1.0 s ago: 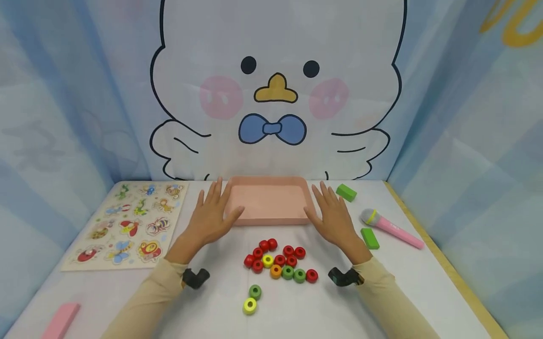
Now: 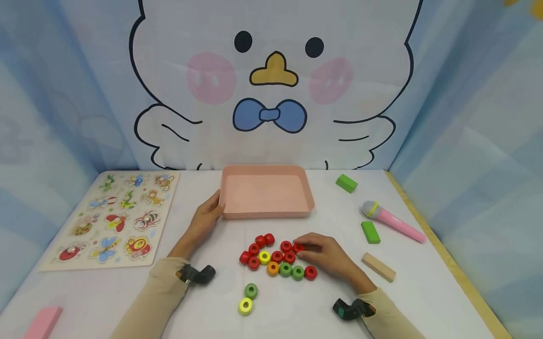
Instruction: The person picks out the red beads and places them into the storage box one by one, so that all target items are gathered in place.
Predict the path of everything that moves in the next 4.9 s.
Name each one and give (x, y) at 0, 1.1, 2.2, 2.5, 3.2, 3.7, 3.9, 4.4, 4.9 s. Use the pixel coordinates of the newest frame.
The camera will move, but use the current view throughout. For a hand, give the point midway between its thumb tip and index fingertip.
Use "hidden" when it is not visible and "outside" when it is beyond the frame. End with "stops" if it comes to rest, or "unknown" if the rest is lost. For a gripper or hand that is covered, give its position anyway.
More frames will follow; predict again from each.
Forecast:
red bead: (298, 248) (245, 180) (231, 180) stops
red bead: (311, 272) (311, 272) (311, 272) (311, 272) (311, 273) (311, 273) (312, 271) (279, 199) (249, 175)
right hand: (296, 247) (247, 180) (252, 179) (278, 200) (309, 271) (309, 271) (310, 268) (279, 200) (250, 176)

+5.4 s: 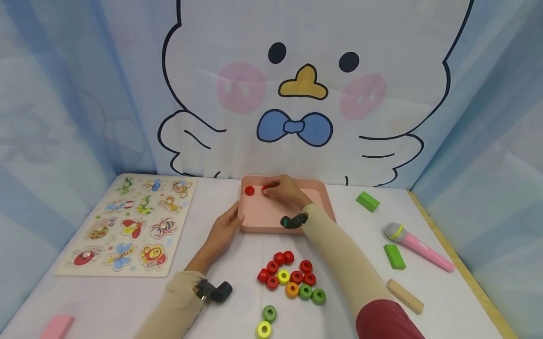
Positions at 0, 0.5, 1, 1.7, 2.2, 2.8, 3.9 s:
red bead: (305, 266) (305, 266) (305, 266) (307, 266) (306, 264) (312, 244) (285, 187)
right hand: (265, 188) (269, 185) (301, 213) (307, 264) (307, 263) (312, 242) (286, 187)

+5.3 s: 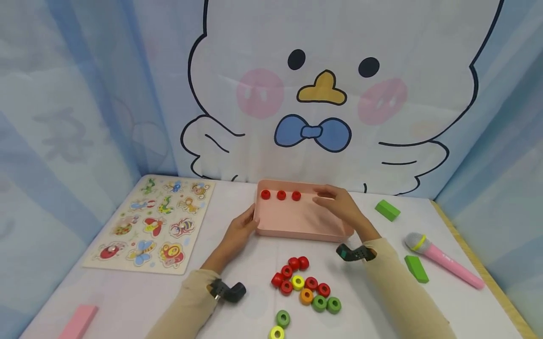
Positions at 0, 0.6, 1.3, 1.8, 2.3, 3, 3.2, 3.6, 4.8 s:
red bead: (303, 263) (303, 263) (304, 261) (304, 261) (309, 253) (321, 202) (313, 198) stops
right hand: (314, 194) (328, 253) (306, 259) (307, 260) (310, 253) (320, 200) (312, 196) (309, 197) (329, 261)

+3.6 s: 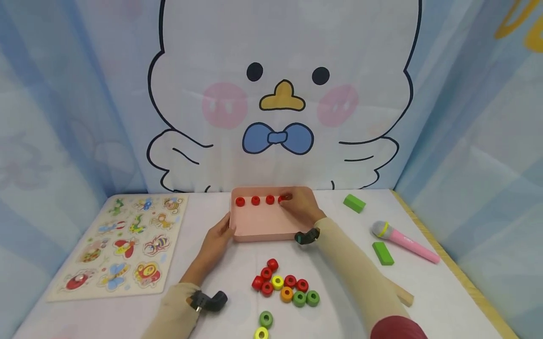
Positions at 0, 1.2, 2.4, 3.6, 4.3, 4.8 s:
red bead: (302, 285) (302, 285) (299, 281) (293, 193) stops
right hand: (282, 199) (303, 255) (301, 278) (293, 195) (294, 194) (301, 210)

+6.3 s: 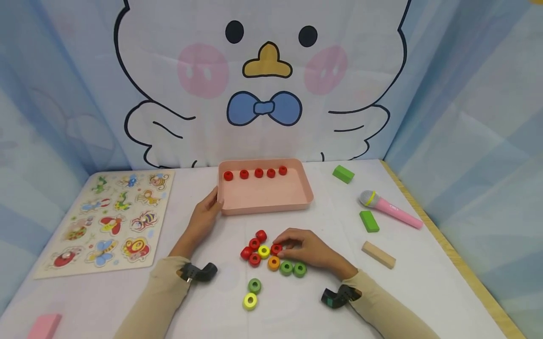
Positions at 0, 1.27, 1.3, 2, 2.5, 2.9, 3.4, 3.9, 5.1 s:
red bead: (276, 250) (251, 203) (248, 199) (228, 184) stops
red bead: (260, 235) (260, 235) (260, 235) (260, 235) (260, 235) (260, 235) (259, 234) (260, 233) (248, 178)
right hand: (278, 248) (253, 203) (251, 199) (231, 183) (232, 183) (249, 200) (260, 233) (261, 232) (247, 180)

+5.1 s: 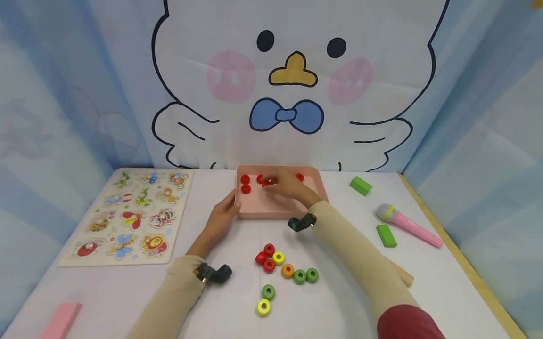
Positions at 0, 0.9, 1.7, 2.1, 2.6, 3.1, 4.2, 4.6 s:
red bead: (269, 250) (269, 250) (269, 250) (269, 250) (268, 249) (269, 248) (277, 184) (279, 184)
right hand: (265, 185) (260, 189) (276, 214) (271, 243) (268, 249) (269, 247) (275, 183) (279, 183)

